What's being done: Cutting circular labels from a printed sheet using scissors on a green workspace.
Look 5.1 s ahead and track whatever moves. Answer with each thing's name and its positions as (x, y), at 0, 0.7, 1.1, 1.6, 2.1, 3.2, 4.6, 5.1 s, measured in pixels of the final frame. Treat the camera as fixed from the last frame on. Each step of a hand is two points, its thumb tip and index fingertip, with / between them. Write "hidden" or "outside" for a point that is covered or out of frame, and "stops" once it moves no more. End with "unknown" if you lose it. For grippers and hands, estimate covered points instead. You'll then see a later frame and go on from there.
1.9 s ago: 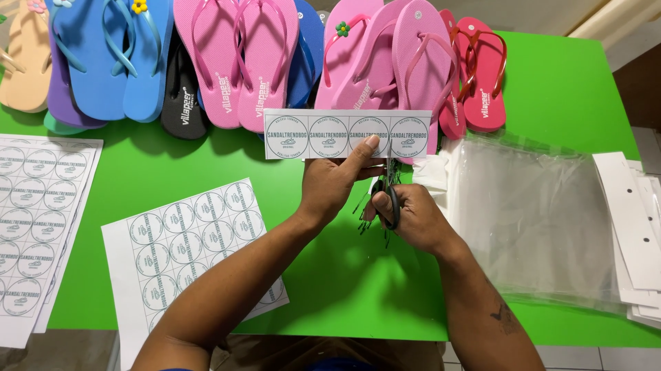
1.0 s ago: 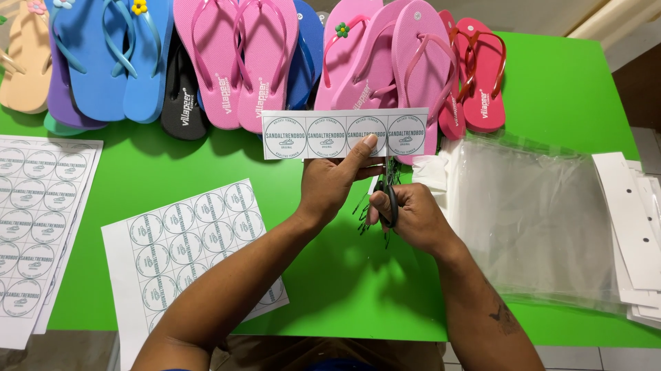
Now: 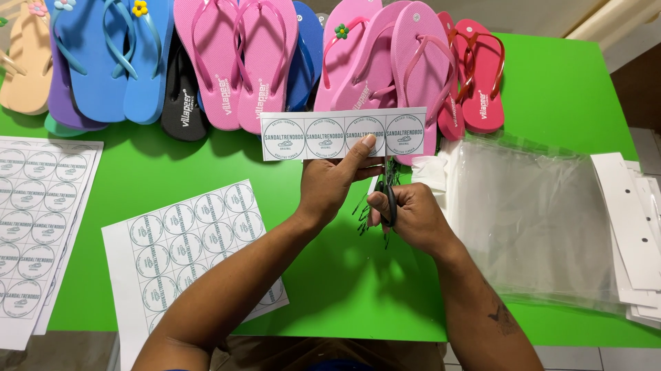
paper strip of round labels: (343, 134) (340, 139) (346, 144) (347, 144) (346, 143) (345, 143) (347, 152) (347, 152)

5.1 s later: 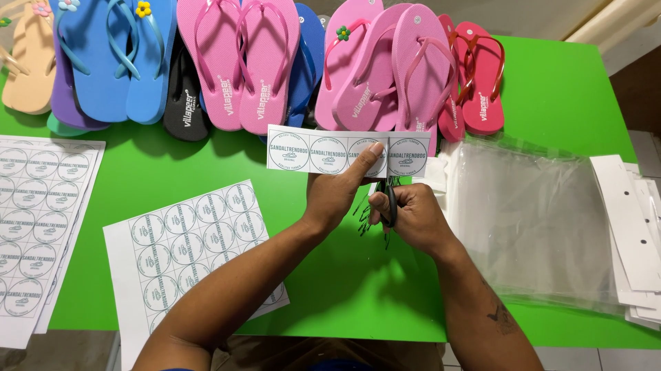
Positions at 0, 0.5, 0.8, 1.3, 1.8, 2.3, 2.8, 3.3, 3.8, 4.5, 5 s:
black-handled scissors: (388, 187) (388, 186) (388, 186) (390, 185) (391, 187) (390, 186) (389, 186) (401, 178) (467, 169) (440, 172) (438, 174)
paper strip of round labels: (348, 153) (347, 152) (347, 152) (332, 153) (332, 154) (331, 154) (329, 155) (295, 135) (328, 137) (302, 151) (281, 157)
single square paper label: hidden hidden hidden (411, 159) (411, 160) (411, 161) (407, 161) (377, 130) (417, 153) (400, 156) (401, 157)
left hand: (385, 148)/(369, 146) (382, 151)/(365, 146) (386, 150)/(371, 143) (383, 152)/(371, 147) (389, 151)/(378, 154) (387, 153)/(373, 156) (390, 150)/(381, 150) (358, 131)/(341, 114) (391, 146)/(381, 134) (338, 167)/(331, 171) (309, 157)/(317, 173)
right hand: (366, 193)/(371, 222) (366, 193)/(371, 223) (365, 194)/(370, 223) (367, 193)/(373, 222) (369, 191)/(375, 221) (368, 191)/(373, 222) (369, 191)/(373, 224) (386, 191)/(378, 209) (424, 154)/(454, 151) (400, 160)/(427, 154) (398, 163)/(426, 155)

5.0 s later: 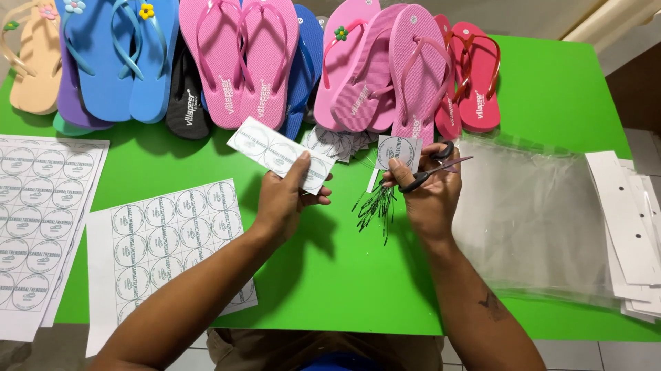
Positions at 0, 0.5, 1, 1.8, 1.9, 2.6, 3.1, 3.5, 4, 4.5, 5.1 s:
black-handled scissors: (434, 169) (426, 172) (434, 170) (427, 170) (426, 169) (367, 197) (370, 194) stops
paper strip of round labels: (281, 155) (261, 159) stops
single square paper label: (398, 154) (386, 161) (381, 150) (367, 152) (366, 151) (346, 141) stops
left hand: (309, 154)/(316, 169) (338, 177)/(342, 184) (384, 155)/(376, 155) (369, 162)/(363, 165) (367, 161)/(361, 166) (346, 149)/(342, 158) (354, 148)/(348, 158) stops
right hand: (395, 159)/(422, 151) (383, 167)/(408, 157) (390, 161)/(416, 153) (383, 168)/(408, 157) (383, 166)/(406, 158) (356, 199)/(360, 225) stops

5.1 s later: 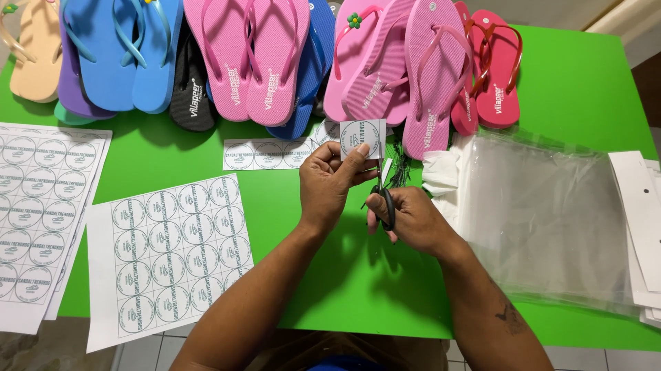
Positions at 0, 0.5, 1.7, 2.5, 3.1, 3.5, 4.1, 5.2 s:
single square paper label: (362, 139) (361, 139) (354, 142) (357, 145) (357, 145) (357, 145) (357, 151) (358, 152)

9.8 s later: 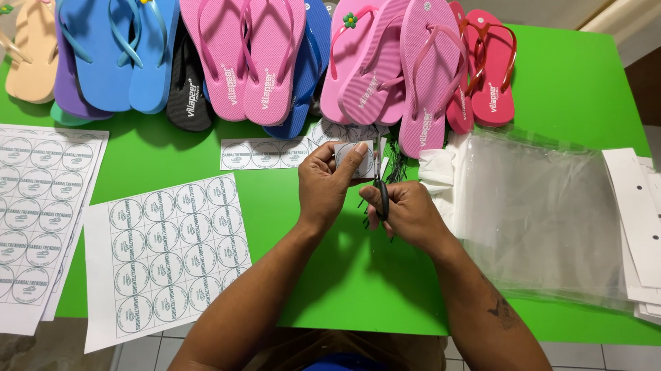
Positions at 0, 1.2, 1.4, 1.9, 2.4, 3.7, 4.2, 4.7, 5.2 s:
black-handled scissors: (379, 180) (445, 165) (441, 165) (444, 165) (436, 165) (482, 162) (469, 163) (453, 161) (447, 164)
paper strip of round labels: (264, 154) (264, 154) (264, 154) (264, 154) (270, 153) (414, 155) (383, 154) (374, 150) (354, 146)
single square paper label: (354, 160) (355, 142) (355, 142) (355, 142) (355, 142) (355, 142) hidden hidden hidden
left hand: (364, 145)/(359, 150) (327, 127)/(310, 144) (324, 124)/(314, 137) (375, 177)/(357, 171) (266, 169)/(246, 136) (389, 185)/(376, 209) (386, 167)/(383, 176) (374, 157)/(373, 167) (367, 149)/(365, 158)
right hand: (359, 186)/(370, 223) (412, 157)/(433, 151) (406, 159)/(427, 153) (406, 157)/(429, 152) (401, 159)/(423, 153) (446, 142)/(478, 149) (427, 147)/(461, 148) (420, 151)/(452, 146) (412, 153)/(428, 146)

